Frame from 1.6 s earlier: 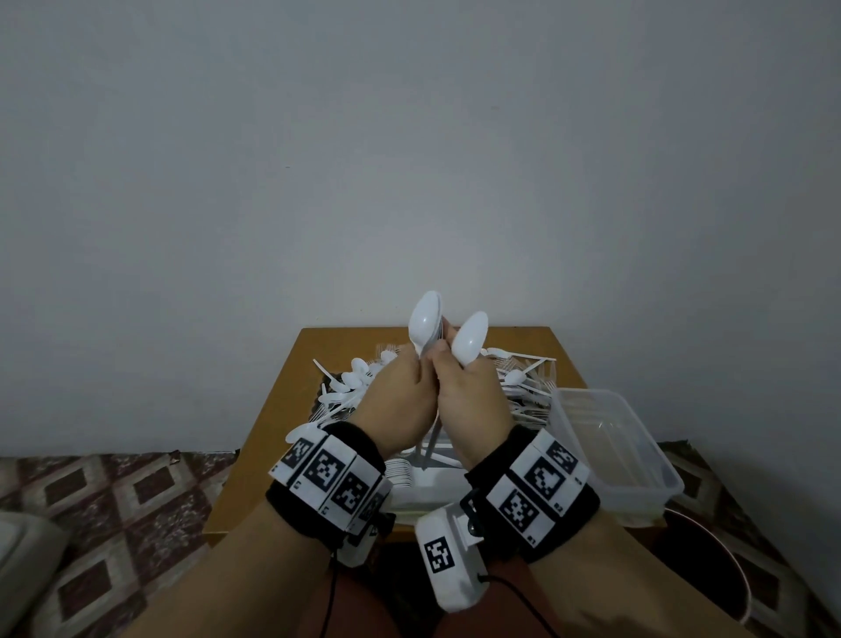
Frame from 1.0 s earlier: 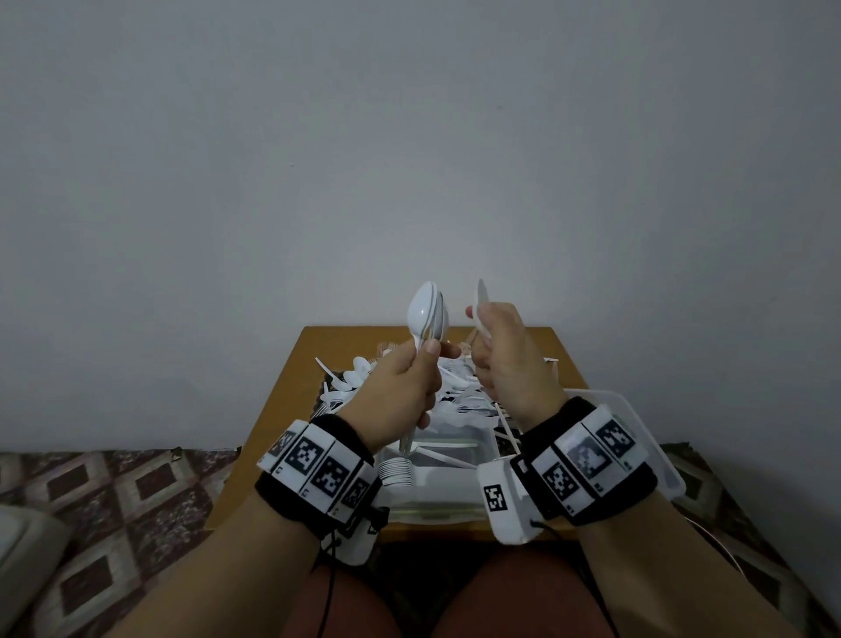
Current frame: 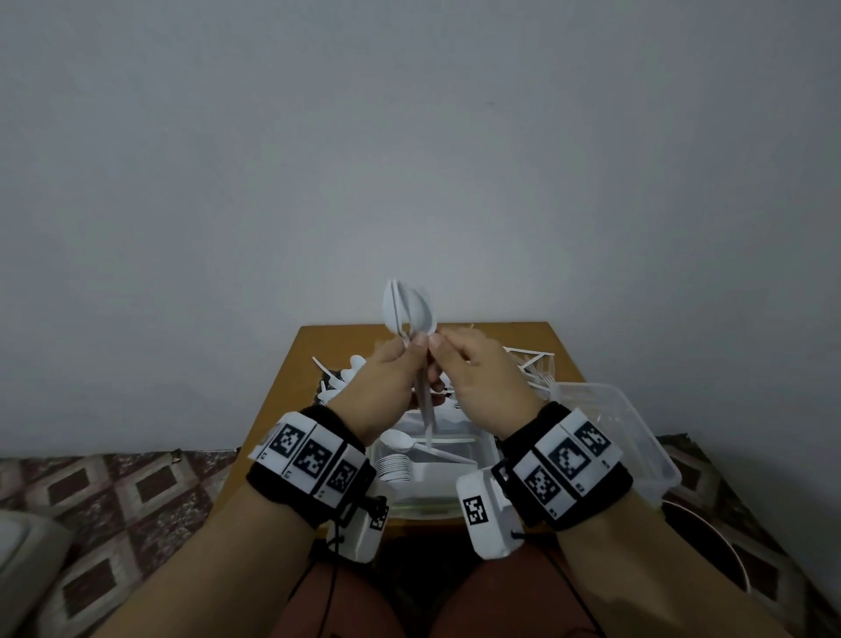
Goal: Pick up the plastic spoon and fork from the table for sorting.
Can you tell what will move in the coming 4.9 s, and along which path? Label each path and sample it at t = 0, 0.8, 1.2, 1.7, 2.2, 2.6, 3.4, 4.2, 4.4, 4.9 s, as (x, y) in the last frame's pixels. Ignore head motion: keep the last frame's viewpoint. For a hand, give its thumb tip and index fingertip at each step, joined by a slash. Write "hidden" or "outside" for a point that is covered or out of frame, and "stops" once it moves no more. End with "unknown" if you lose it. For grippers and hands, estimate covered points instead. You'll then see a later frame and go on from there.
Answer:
stack of white plastic spoons: (413, 326) (402, 312) (433, 319) (424, 311) (428, 316) (431, 324) (469, 404) (464, 410) (461, 411) (444, 431)
left hand: (424, 331)/(436, 369) (414, 324)/(447, 331) (397, 321)/(427, 324) (393, 323)/(425, 320) (421, 340)/(439, 343) (435, 337)/(452, 335) (418, 441)/(420, 428) (426, 456)/(410, 449) (427, 477)/(413, 455) (418, 481)/(412, 459)
right hand: (433, 332)/(425, 369) (424, 359)/(411, 346) (440, 361)/(435, 341) (428, 362)/(430, 345) (429, 366)/(432, 341) (436, 358)/(429, 336) (494, 419)/(480, 417) (487, 421)/(475, 413) (485, 425)/(474, 416) (470, 426)/(469, 426)

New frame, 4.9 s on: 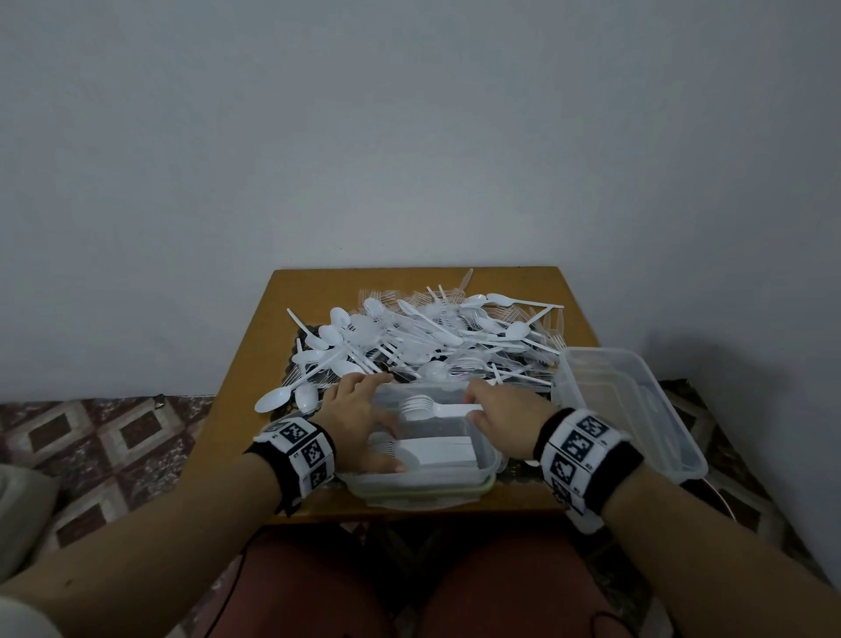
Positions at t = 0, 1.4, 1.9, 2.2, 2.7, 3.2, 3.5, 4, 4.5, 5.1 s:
stack of white plastic spoons: (436, 409) (418, 421) stops
bunch of white plastic spoons: (280, 396) (280, 396) (280, 395) (279, 394) (280, 358) (318, 240) (322, 258) (314, 315) (300, 310) (391, 264)
handful of white plastic spoons: hidden (520, 433) (521, 402) (538, 334) (537, 224) (503, 264) (511, 284) (504, 266) (480, 273) (497, 269)
left hand: (405, 470)/(399, 439) (384, 427)/(371, 377) (289, 402)/(274, 381) (287, 398)/(278, 381) (292, 357)/(277, 367) (318, 238)/(321, 247) (343, 269)/(320, 279) (306, 322)/(309, 319) (303, 313)/(302, 313) (398, 282)/(376, 285)
right hand: (466, 408)/(466, 405) (531, 367)/(515, 369) (532, 421)/(532, 428) (535, 344)/(529, 343) (539, 210)/(540, 209) (505, 283)/(512, 277) (530, 306)/(534, 291) (515, 278)/(525, 274) (479, 293)/(498, 287) (500, 289)/(520, 283)

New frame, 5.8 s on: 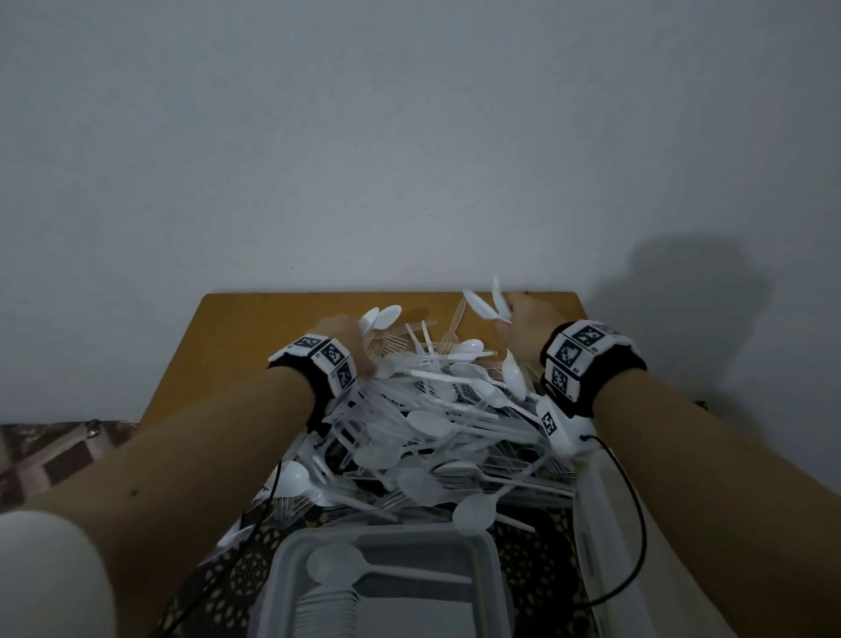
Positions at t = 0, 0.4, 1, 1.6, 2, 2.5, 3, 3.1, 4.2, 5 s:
bunch of white plastic spoons: (376, 321) (388, 332) (340, 212) hidden hidden hidden outside outside outside hidden
handful of white plastic spoons: (493, 305) (440, 351) (454, 272) hidden hidden hidden (408, 476) (449, 456) (455, 388) hidden
left hand: (380, 370)/(356, 353) (374, 353)/(364, 355) (367, 227)/(370, 270) unknown
right hand: (493, 319)/(506, 317) (442, 374)/(451, 361) (451, 326)/(453, 353) unknown

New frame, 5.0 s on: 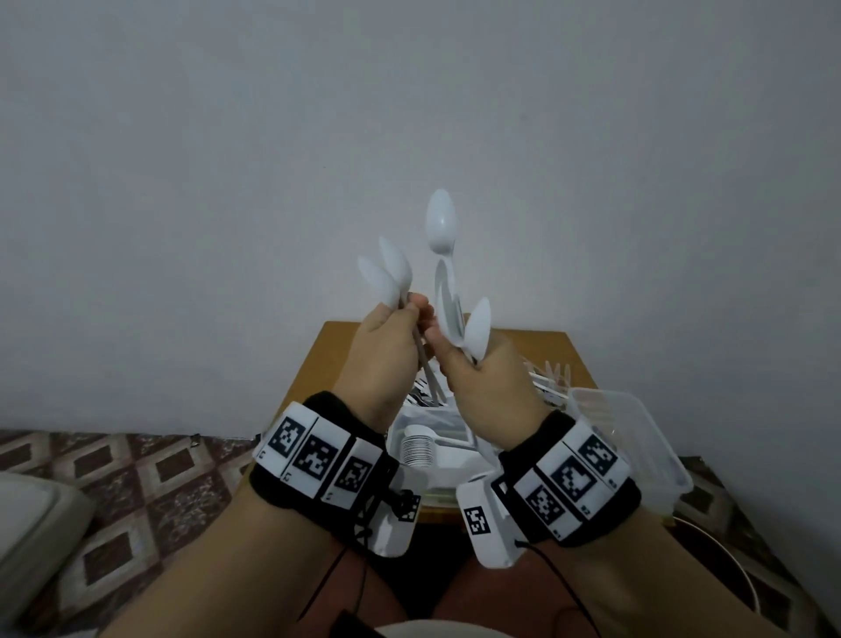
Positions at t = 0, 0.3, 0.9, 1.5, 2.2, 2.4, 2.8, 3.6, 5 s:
bunch of white plastic spoons: (393, 285) (396, 294) (419, 315) (410, 299) (414, 301) (430, 329) (391, 318) (401, 305) (407, 304)
handful of white plastic spoons: (455, 296) (453, 300) (439, 325) (458, 324) (470, 320) (452, 333) (465, 337) (473, 358) (457, 361)
left hand: (418, 306)/(437, 308) (418, 317)/(443, 317) (428, 337)/(447, 352) (437, 307)/(446, 336) (414, 310)/(442, 326) (437, 334)/(462, 357) (403, 323)/(419, 334) (427, 305)/(433, 336) (433, 325)/(431, 342)
right hand: (427, 328)/(428, 350) (422, 334)/(420, 350) (427, 360)/(432, 372) (438, 344)/(439, 373) (449, 348)/(461, 374) (445, 361)/(449, 383) (447, 359)/(462, 354) (438, 360)/(435, 381) (433, 369)/(432, 374)

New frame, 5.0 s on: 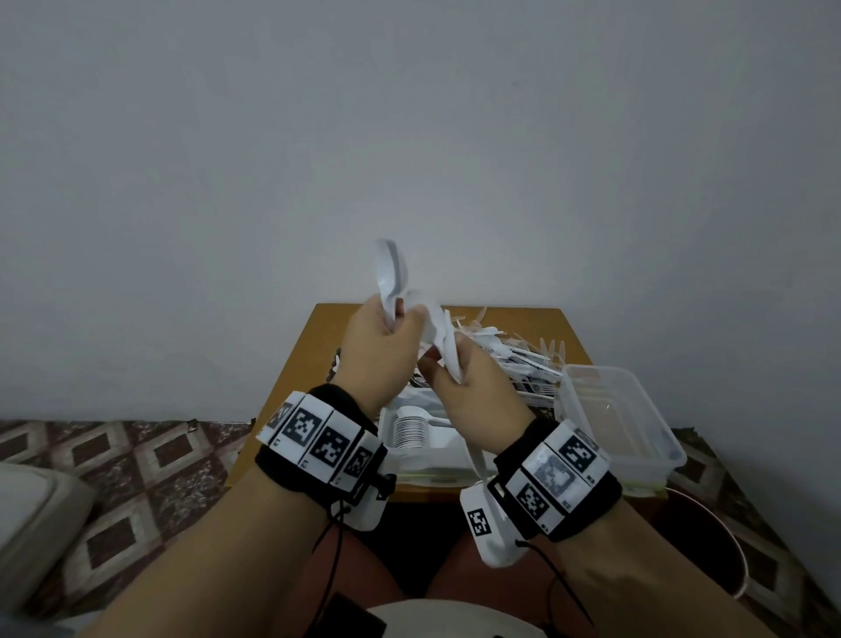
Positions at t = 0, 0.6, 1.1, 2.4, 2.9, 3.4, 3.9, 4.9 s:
bunch of white plastic spoons: (392, 284) (402, 287) (381, 275) (362, 260) (457, 312) (447, 315) (445, 320) (438, 293)
handful of white plastic spoons: (445, 342) (453, 345) (460, 348) (541, 308) (521, 295) (498, 299) (497, 302) (459, 314)
left hand: (420, 305)/(418, 322) (406, 289)/(439, 302) (395, 281)/(410, 303) (380, 266)/(385, 291) (458, 328)/(457, 345) (449, 323)/(448, 363) (444, 308)/(453, 379) (441, 315)/(445, 339)
right hand: (421, 351)/(420, 356) (435, 338)/(428, 335) (433, 342)/(442, 340) (498, 316)/(517, 341) (480, 295)/(486, 324) (451, 304)/(433, 314) (449, 317)/(422, 310) (457, 299)/(451, 294)

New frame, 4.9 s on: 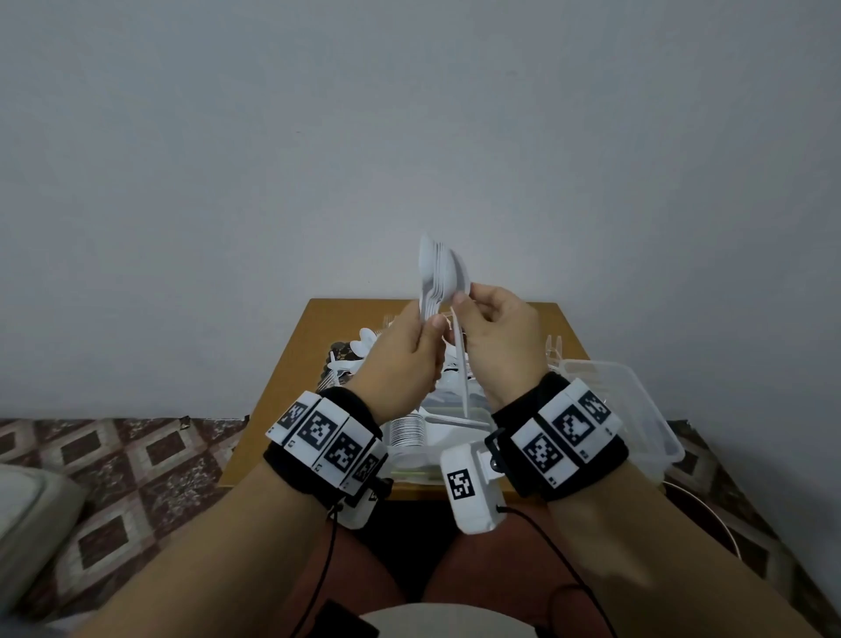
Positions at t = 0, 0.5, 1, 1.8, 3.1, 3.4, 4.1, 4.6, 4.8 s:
bunch of white plastic spoons: (436, 289) (430, 291) (442, 288) (464, 300) (474, 387) (479, 383) (446, 406) hidden hidden
left hand: (440, 312)/(444, 337) (445, 315)/(452, 339) (451, 313)/(451, 342) (460, 326)/(435, 338) (445, 430)/(430, 404) (454, 424)/(432, 419) (443, 419)/(430, 411) (422, 457)/(415, 380) (423, 454)/(415, 380)
right hand: (456, 295)/(449, 290) (440, 299)/(449, 291) (453, 281)/(451, 261) (465, 280)/(468, 273) (481, 404)/(480, 384) (486, 403)/(489, 385) (450, 415)/(440, 402) (453, 418)/(412, 407) (450, 421)/(415, 409)

